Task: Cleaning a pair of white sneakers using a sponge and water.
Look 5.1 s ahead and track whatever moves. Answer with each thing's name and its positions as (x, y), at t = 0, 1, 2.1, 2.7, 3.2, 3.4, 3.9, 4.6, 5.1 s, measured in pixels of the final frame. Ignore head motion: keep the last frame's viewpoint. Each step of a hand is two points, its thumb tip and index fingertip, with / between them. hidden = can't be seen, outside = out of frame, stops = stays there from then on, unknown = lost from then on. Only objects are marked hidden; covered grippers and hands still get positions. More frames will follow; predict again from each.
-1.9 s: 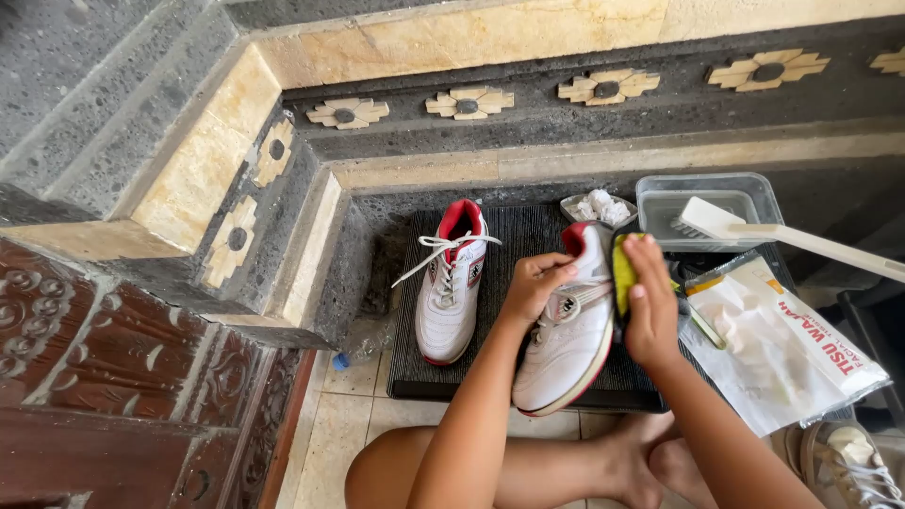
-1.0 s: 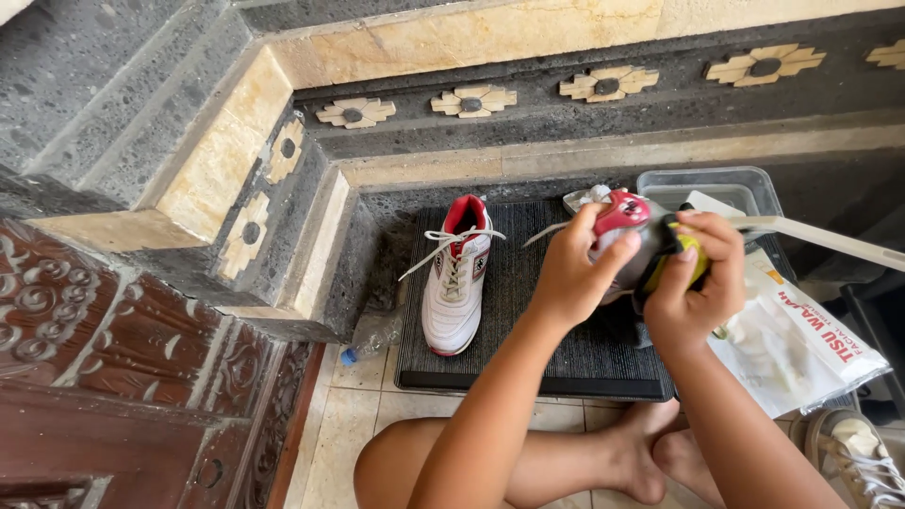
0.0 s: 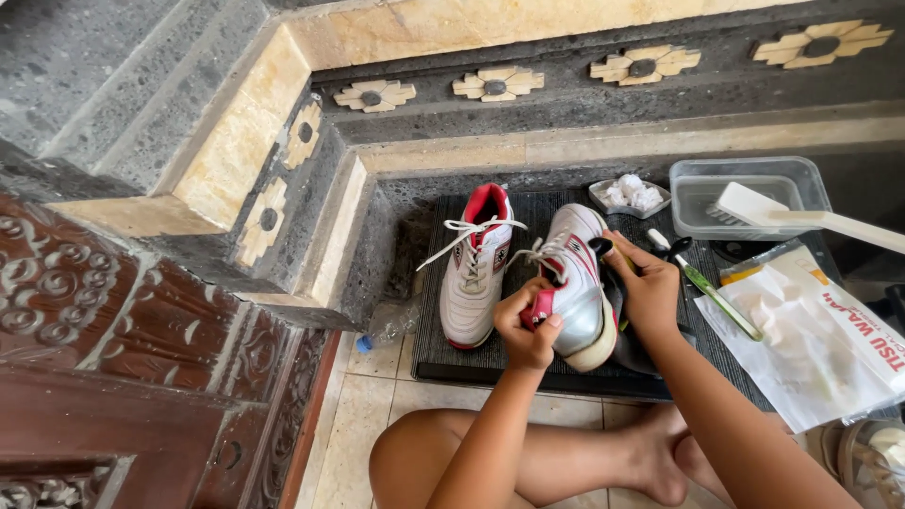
white sneaker with red trim: (577, 283) (563, 280) (596, 260) (594, 255) (600, 255) (569, 288) (579, 285) (582, 277) (577, 272)
yellow and dark gray cleaning cloth: (629, 322) (648, 282) (612, 312) (614, 314) (615, 314) (611, 302) (619, 286) (622, 285) (629, 294)
left hand: (561, 315)/(551, 315) (564, 323)/(532, 331) (537, 274)/(537, 293) (540, 281)/(540, 314) (540, 280)/(540, 314) (547, 283)/(541, 313) (566, 289)/(561, 316) (572, 293)/(565, 316) (557, 288)/(547, 315)
right hand: (603, 248)/(604, 239) (709, 227)/(694, 229) (588, 329)/(570, 278) (592, 330)/(570, 284) (595, 331)/(571, 287) (597, 295)/(595, 246) (615, 266)/(624, 225) (613, 256)/(635, 218) (586, 296)/(610, 248)

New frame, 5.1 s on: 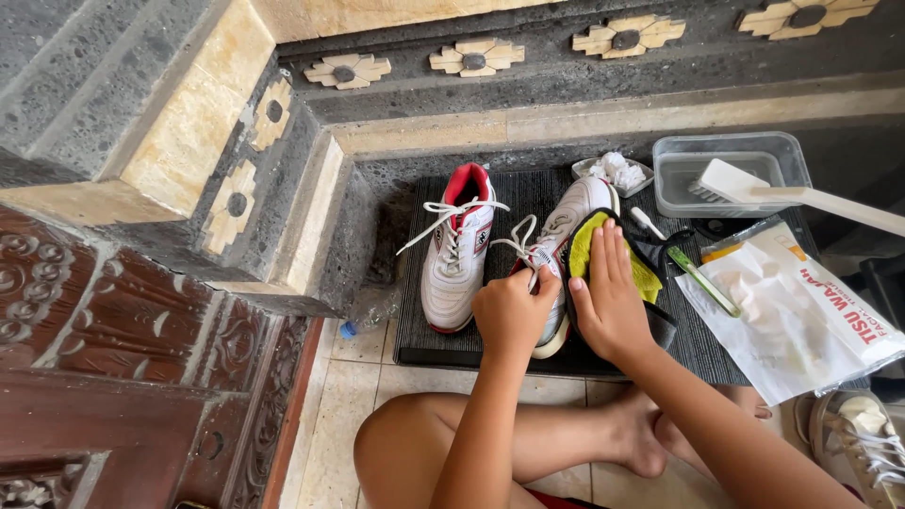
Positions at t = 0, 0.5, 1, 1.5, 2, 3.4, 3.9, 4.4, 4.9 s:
yellow and dark gray cleaning cloth: (614, 276) (610, 271) (602, 270) (613, 290) (601, 266) (608, 287) (618, 293) (610, 295) (605, 300)
left hand: (541, 271)/(531, 299) (544, 270)/(531, 298) (538, 270)/(527, 300) (523, 266)/(514, 299) (542, 272)/(532, 298) (539, 269)/(543, 308) (552, 274)/(554, 310) stops
right hand: (571, 279)/(595, 229) (576, 273)/(599, 223) (580, 246)/(602, 202) (546, 312)/(574, 254) (588, 223)/(600, 184) (565, 297)/(548, 243) (578, 324)/(565, 266) (604, 325)/(581, 285) (597, 288)/(597, 261)

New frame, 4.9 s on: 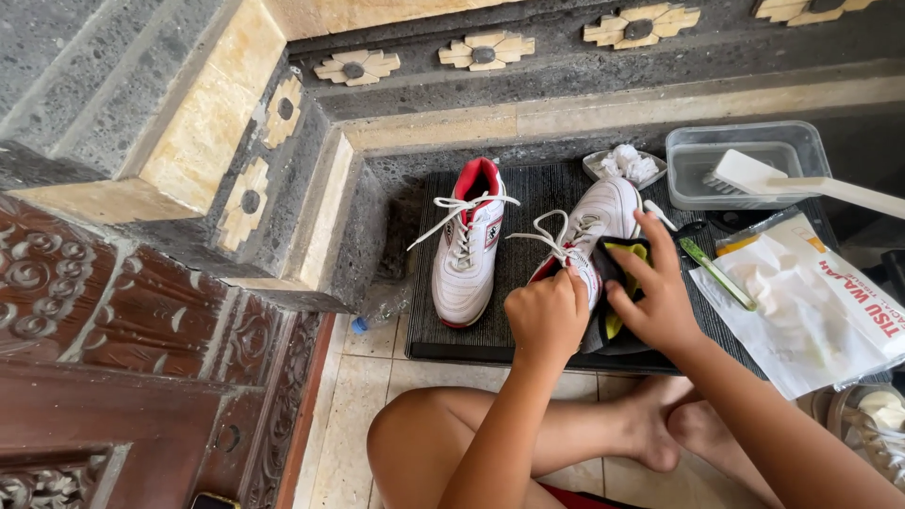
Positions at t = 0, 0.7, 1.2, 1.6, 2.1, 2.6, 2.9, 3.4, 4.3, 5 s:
left hand: (568, 270)/(568, 302) (566, 270)/(565, 303) (582, 274)/(574, 301) (589, 277)/(581, 300) stops
right hand: (609, 280)/(610, 253) (625, 278)/(599, 258) (632, 283)/(598, 261) (640, 275)/(603, 259) (637, 272)/(611, 250) (639, 272)/(610, 251) (633, 271)/(601, 251) (632, 279)/(598, 259) (646, 260)/(615, 243) (649, 251)/(622, 231)

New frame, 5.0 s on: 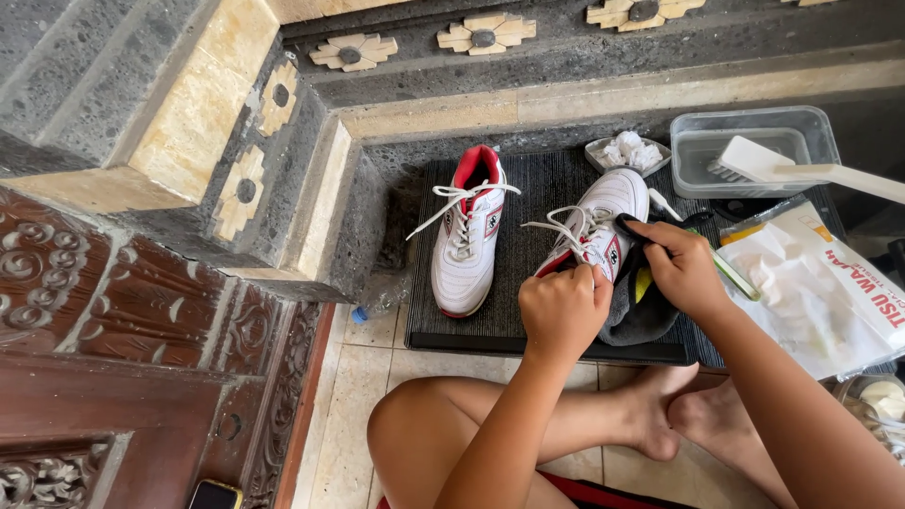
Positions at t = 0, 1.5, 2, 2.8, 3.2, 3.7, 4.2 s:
white sneaker with red trim: (597, 240) (594, 237) (594, 236) (593, 242) (580, 239) (588, 236) (641, 255)
yellow and dark gray cleaning cloth: (638, 287) (645, 281) (636, 285) (633, 291) (622, 290) (628, 286) (643, 314)
left hand: (594, 270)/(585, 292) (601, 270)/(588, 292) (610, 275)/(586, 289) (589, 268)/(560, 289) (561, 258)/(528, 288) (569, 261)/(534, 288) (585, 284)/(559, 276)
right hand: (653, 241)/(626, 221) (648, 218)/(623, 190) (649, 266)/(624, 221) (638, 264)/(617, 218) (627, 265)/(603, 224) (651, 254)/(654, 211) (767, 215)/(675, 211)

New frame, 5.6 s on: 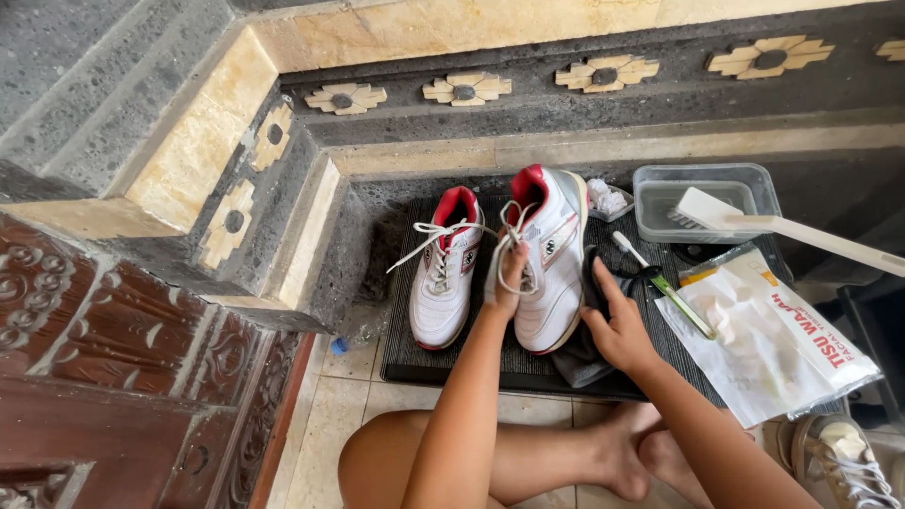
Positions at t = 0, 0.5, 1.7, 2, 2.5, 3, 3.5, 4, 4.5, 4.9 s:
yellow and dark gray cleaning cloth: (587, 332) (584, 314) (581, 311) (579, 312) (579, 308) (582, 312) stops
left hand: (525, 245)/(519, 226) (539, 227)/(514, 191) (521, 236)/(501, 205) (520, 236)/(501, 205) (520, 233)/(502, 202) (522, 235)/(501, 203) (523, 231)/(502, 203) (521, 235)/(504, 204) (540, 241)/(530, 203) (540, 239)/(528, 198)
right hand: (592, 305)/(599, 253) (601, 298)/(571, 271) (598, 296)/(562, 273) (604, 305)/(565, 290) (594, 300)/(568, 276) (596, 301)/(574, 273) (595, 303)/(581, 258) (595, 306)/(576, 261) (602, 300)/(579, 262) (606, 294)/(574, 268)

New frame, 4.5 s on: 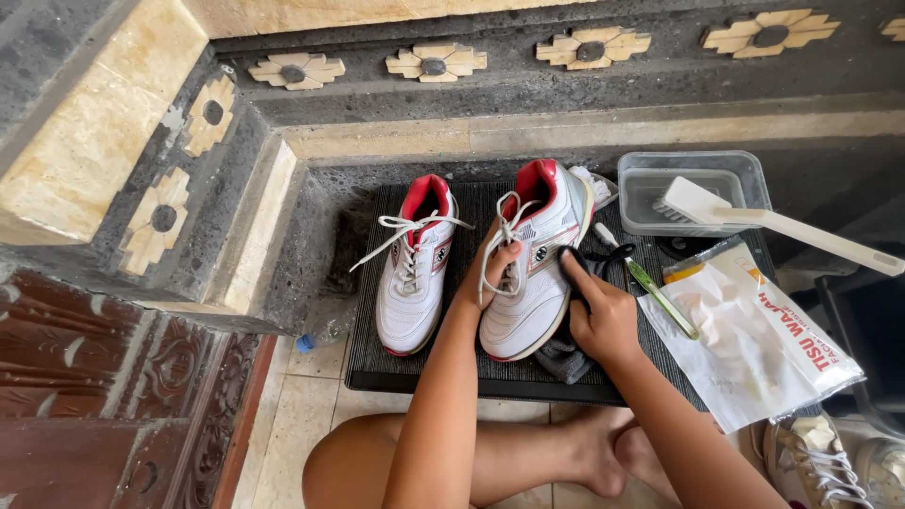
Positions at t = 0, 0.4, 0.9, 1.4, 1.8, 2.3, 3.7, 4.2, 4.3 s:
right hand: (587, 299)/(563, 259) (591, 292)/(558, 265) (589, 292)/(557, 259) (588, 289)/(558, 262) (594, 285)/(569, 251) (603, 287)/(565, 262) (587, 298)/(549, 276) (587, 296)/(549, 272) (589, 292)/(554, 265)

